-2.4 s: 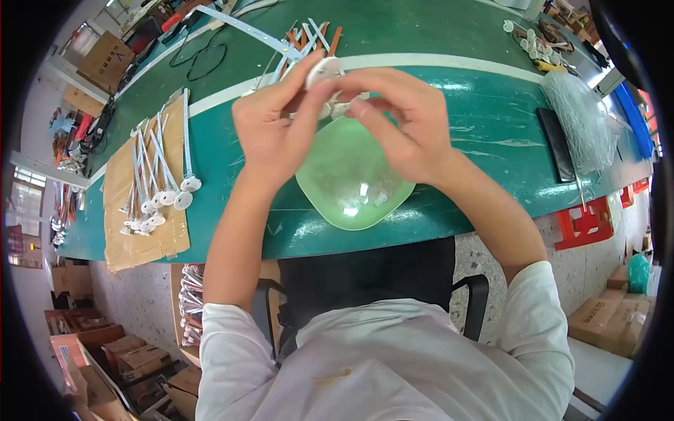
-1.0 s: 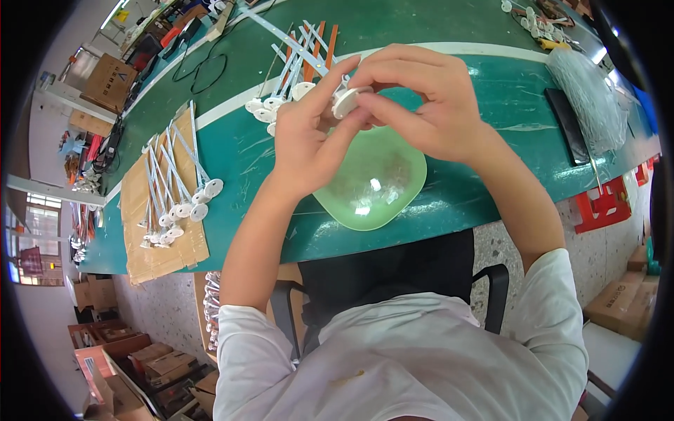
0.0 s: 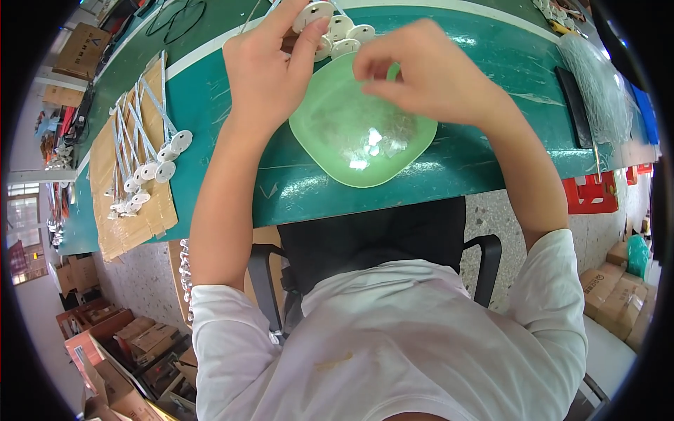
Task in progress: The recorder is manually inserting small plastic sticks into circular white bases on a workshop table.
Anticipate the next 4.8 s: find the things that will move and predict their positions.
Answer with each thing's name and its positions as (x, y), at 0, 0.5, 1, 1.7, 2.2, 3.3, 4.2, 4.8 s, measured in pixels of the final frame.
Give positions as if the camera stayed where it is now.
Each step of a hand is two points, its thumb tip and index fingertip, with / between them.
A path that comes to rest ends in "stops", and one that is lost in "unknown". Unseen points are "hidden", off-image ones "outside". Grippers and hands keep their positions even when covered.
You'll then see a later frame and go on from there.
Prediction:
LED strip with round white base: (313, 16) (298, 22) outside (344, 4) (351, 10) (190, 126) stops
LED strip with round white base: hidden hidden hidden hidden hidden (320, 13) (355, 41) (323, 10)
left hand: (323, 20)/outside (317, 17)/outside (319, 8)/outside (337, 38)/outside (345, 46)/outside (197, 117)/(189, 102) (364, 59)/(375, 15) (325, 25)/outside
right hand: (372, 79)/(365, 68) (344, 103)/(331, 100) (355, 42)/(343, 26) (362, 28)/(355, 17) (367, 29)/(366, 18) (329, 14)/(321, 7) (376, 40)/(374, 26) (368, 23)/(366, 6)

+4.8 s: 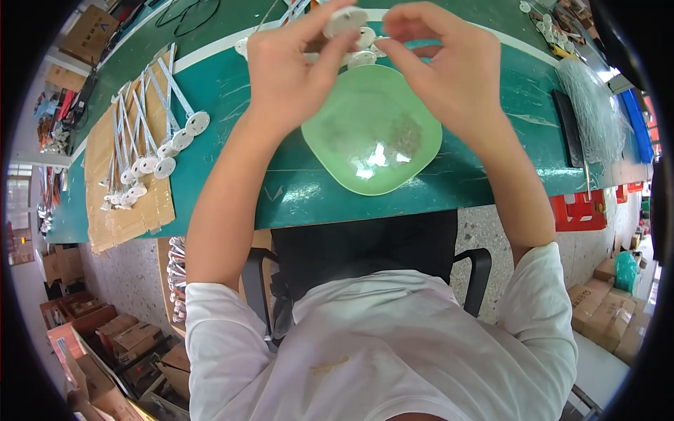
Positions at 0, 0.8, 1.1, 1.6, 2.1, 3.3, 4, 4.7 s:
LED strip with round white base: (344, 21) (337, 10) (350, 4) (367, 10) (361, 6) (213, 106) (211, 110) (209, 114)
LED strip with round white base: hidden hidden hidden hidden hidden (348, 40) (373, 11) (356, 52)
left hand: (344, 35)/(349, 3) (343, 25)/outside (338, 27)/outside (354, 42)/outside (347, 34)/outside (220, 103)/(215, 94) (327, 46)/(325, 2) (359, 61)/(368, 30)
right hand: (388, 39)/(387, 22) (357, 110)/(351, 102) (375, 45)/(371, 38) (378, 34)/(376, 23) (379, 28)/(377, 15) (358, 58)/(335, 42) (378, 31)/(360, 4) (374, 52)/(364, 36)

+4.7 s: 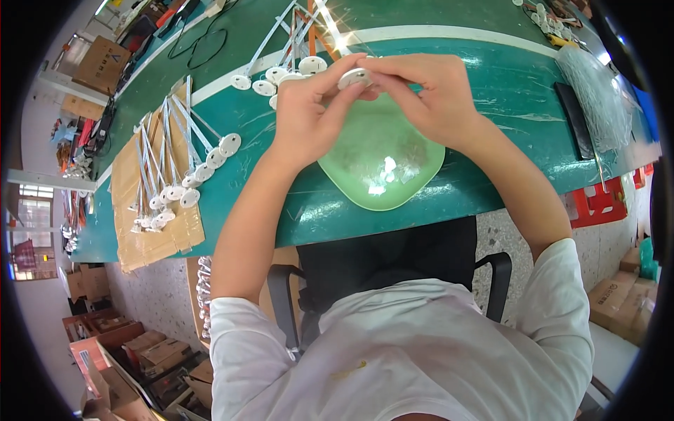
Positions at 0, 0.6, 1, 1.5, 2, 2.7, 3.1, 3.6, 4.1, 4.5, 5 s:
LED strip with round white base: (355, 78) (330, 63) (333, 69) (342, 67) (350, 82) (332, 79) (334, 81) (362, 74) (376, 69) (366, 68) (180, 141)
left hand: (360, 86)/(364, 54) (338, 64)/(335, 41) (342, 68)/(343, 43) (349, 75)/(348, 45) (358, 88)/(360, 65) (340, 78)/(334, 51) (346, 81)/(341, 55) (341, 92)/(349, 49) (354, 89)/(348, 41) (360, 95)/(359, 51) (187, 142)/(189, 133)
right hand: (371, 77)/(359, 63) (363, 133)/(355, 122) (359, 139)/(350, 138) (377, 70)/(380, 54) (376, 77)/(397, 53) (360, 84)/(351, 75) (365, 81)/(357, 75) (387, 87)/(392, 77) (384, 87)/(388, 82) (369, 90)/(364, 79) (353, 42)/(348, 38)

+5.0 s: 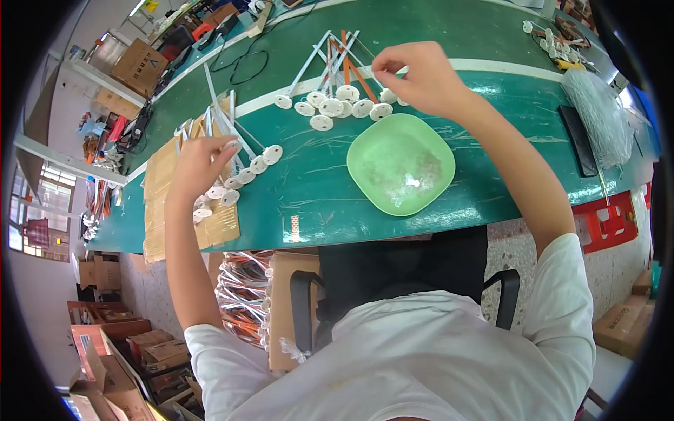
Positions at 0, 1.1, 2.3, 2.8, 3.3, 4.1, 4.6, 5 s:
LED strip with round white base: (229, 145) (225, 165) stops
LED strip with round white base: (388, 96) (377, 106) (360, 111) (357, 112) (352, 101) (363, 99) (373, 103) (385, 109)
left hand: (232, 148)/(234, 141) (384, 113)/(386, 89) (370, 115)/(370, 94) (377, 126)/(368, 94) (376, 118)/(361, 84) (378, 117)/(368, 76) (358, 107)/(372, 77) (390, 133)/(380, 85)
right hand: (382, 75)/(377, 71) (395, 107)/(381, 95) (399, 163)/(393, 160) (399, 138)/(398, 135) (395, 108)/(392, 107) (392, 119)/(391, 113) (399, 116)/(395, 108) (402, 117)/(401, 108)

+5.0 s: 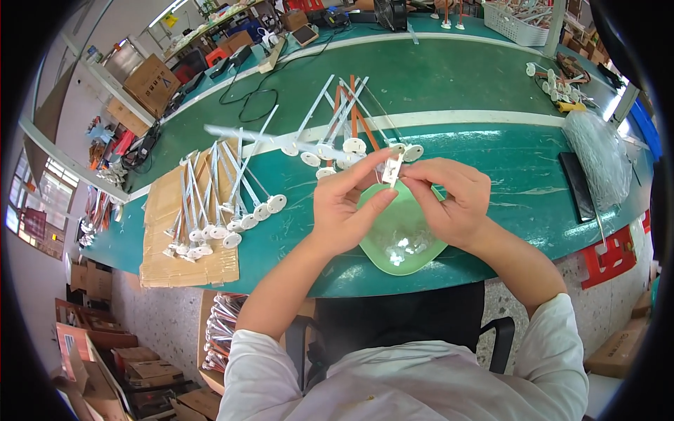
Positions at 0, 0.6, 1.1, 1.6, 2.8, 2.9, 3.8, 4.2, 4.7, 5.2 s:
LED strip with round white base: (391, 169) (359, 174) (342, 176) (350, 167) (244, 199) stops
LED strip with round white base: (412, 153) (412, 153) (412, 153) (412, 153) (416, 143) (416, 137) (382, 152) (384, 154) (379, 150) (392, 152)
left hand: (394, 195)/(388, 146) (363, 195)/(358, 157) (348, 193)/(345, 159) (358, 184)/(354, 152) (338, 153)/(329, 117) (380, 161)/(376, 111) (384, 163)/(388, 132) (385, 163)/(389, 136) (384, 161)/(384, 131) (388, 169)/(389, 130)
right hand: (407, 179)/(407, 172) (391, 192)/(393, 183) (384, 199)/(388, 191) (383, 191)/(386, 184) (419, 144)/(414, 128) (422, 141)/(417, 127) (410, 158)/(401, 147) (419, 195)/(411, 190) (404, 175)/(399, 165) (403, 166)/(397, 159)

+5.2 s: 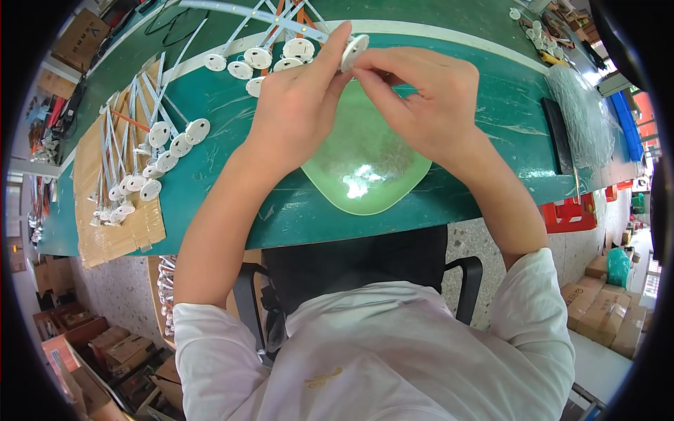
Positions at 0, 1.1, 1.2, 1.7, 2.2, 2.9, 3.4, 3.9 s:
LED strip with round white base: (354, 52) (341, 47) (308, 30) (252, 71) (213, 108) stops
LED strip with round white base: (215, 62) (215, 62) (215, 62) (215, 60) (352, 59) (336, 73) (304, 48) (326, 41)
left hand: (345, 75)/(352, 23) (346, 71)/(347, 14) (290, 56)/(297, 11) (168, 125)/(162, 106) (356, 81)/(368, 36) (336, 80)/(347, 47) (308, 52)/(309, 25) (318, 59)/(324, 18)
right hand: (369, 70)/(362, 60) (355, 57)/(345, 47) (349, 38)/(331, 27) (224, 56)/(226, 50) (359, 47)/(353, 32) (358, 63)/(353, 49) (330, 138)/(315, 130) (350, 73)/(346, 60)

